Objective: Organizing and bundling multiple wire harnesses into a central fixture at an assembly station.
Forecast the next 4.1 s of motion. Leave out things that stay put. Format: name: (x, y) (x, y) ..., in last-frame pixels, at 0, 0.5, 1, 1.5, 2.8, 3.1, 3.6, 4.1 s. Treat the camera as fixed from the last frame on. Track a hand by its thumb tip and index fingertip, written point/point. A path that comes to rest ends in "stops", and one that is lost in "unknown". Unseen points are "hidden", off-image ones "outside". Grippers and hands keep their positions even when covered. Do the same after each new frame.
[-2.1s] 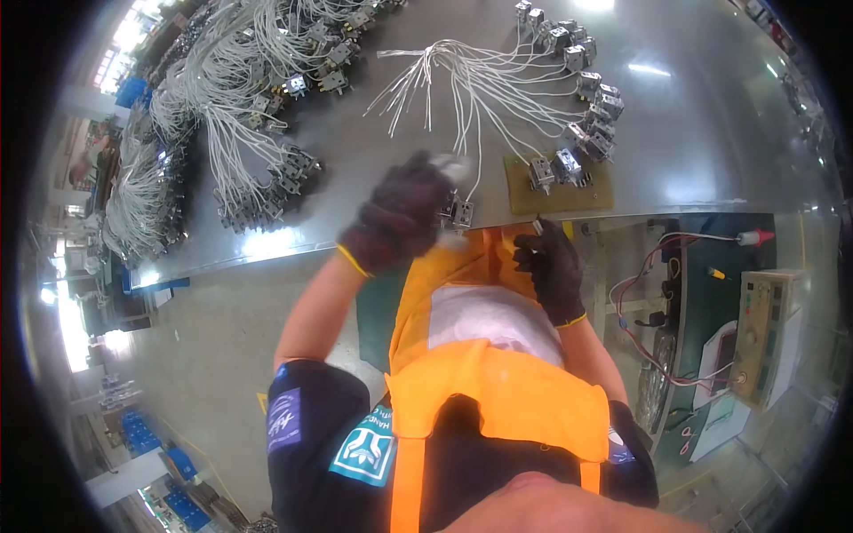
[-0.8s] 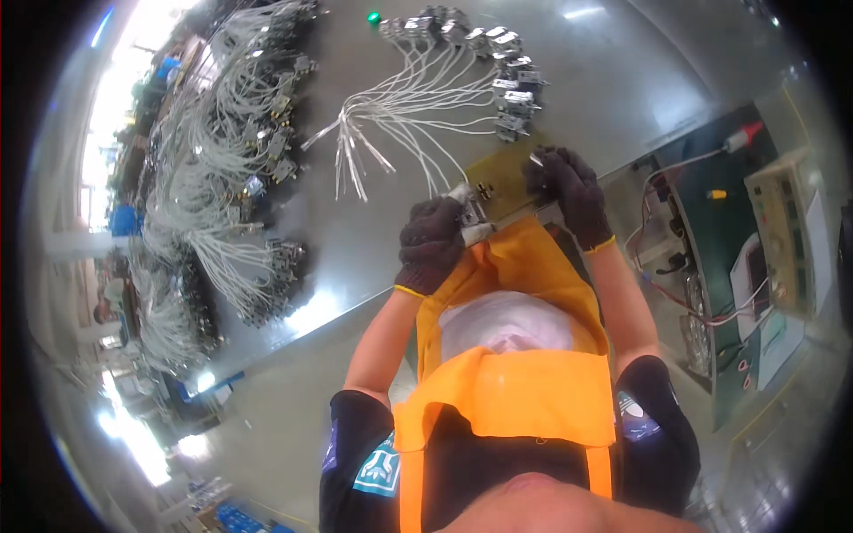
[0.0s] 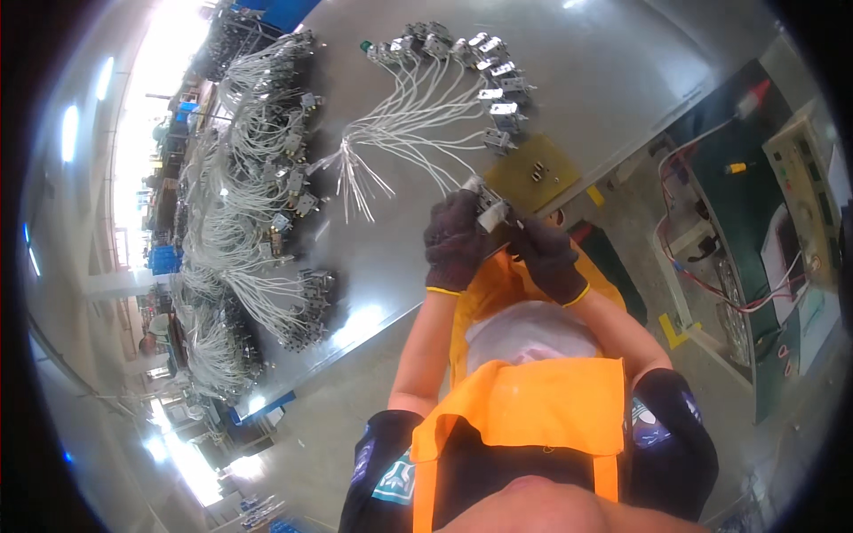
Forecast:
right hand: (513, 237)/(504, 222) (518, 232)/(508, 224) (553, 176)/(541, 173) (510, 234)/(501, 222) (534, 221)/(525, 213) (509, 234)/(500, 221) (520, 210)/(508, 213) (528, 204)/(523, 183)

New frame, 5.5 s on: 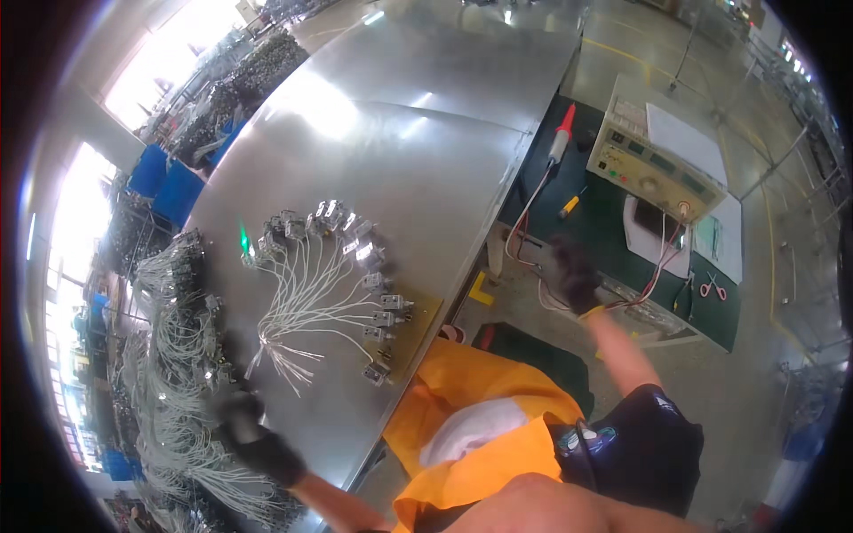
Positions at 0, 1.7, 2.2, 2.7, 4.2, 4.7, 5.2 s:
tied bundle of white wires with metal connectors: (320, 293) (209, 426) (290, 297) (317, 114) stops
tied bundle of white wires with metal connectors: (240, 486) (240, 486) (240, 486) (240, 486) (246, 404) (297, 338) (316, 346)
left hand: (238, 406)/(233, 388) (194, 336)/(156, 315) (181, 354)/(158, 327) (215, 488)/(202, 513) (266, 384)/(250, 380) (341, 311)/(335, 299) (376, 302)/(374, 286)
right hand: (558, 256)/(556, 241) (244, 304)/(221, 289) (286, 261)/(260, 248) (499, 135)/(498, 130) (200, 430)/(207, 429) (243, 291)/(229, 251) (295, 298)/(274, 250)

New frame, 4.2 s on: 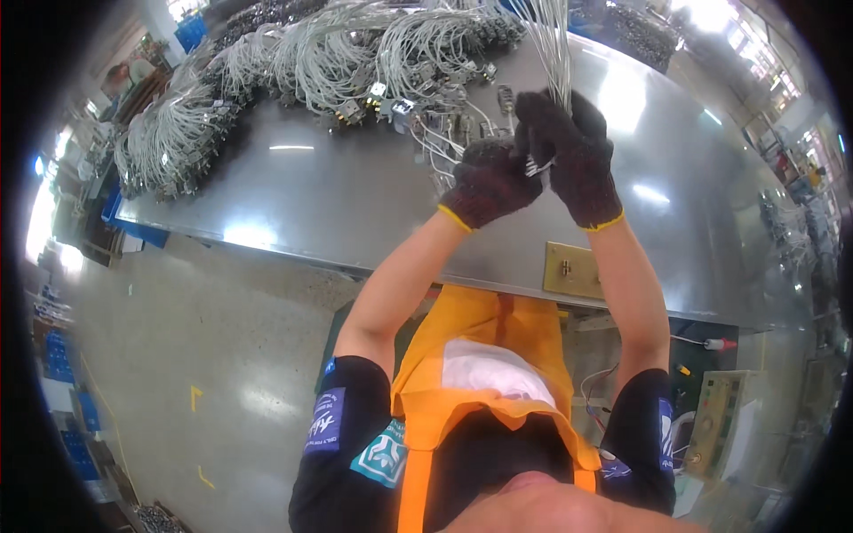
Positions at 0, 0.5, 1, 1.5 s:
tied bundle of white wires with metal connectors: (480, 140) (548, 181) (543, 201) (493, 220)
left hand: (539, 167)/(533, 148) (586, 218)/(590, 208) (596, 245)/(601, 238) (558, 234)/(559, 227)
right hand: (533, 106)/(515, 110) (624, 137)/(649, 120) (641, 192)/(674, 170) (666, 271)/(656, 264)

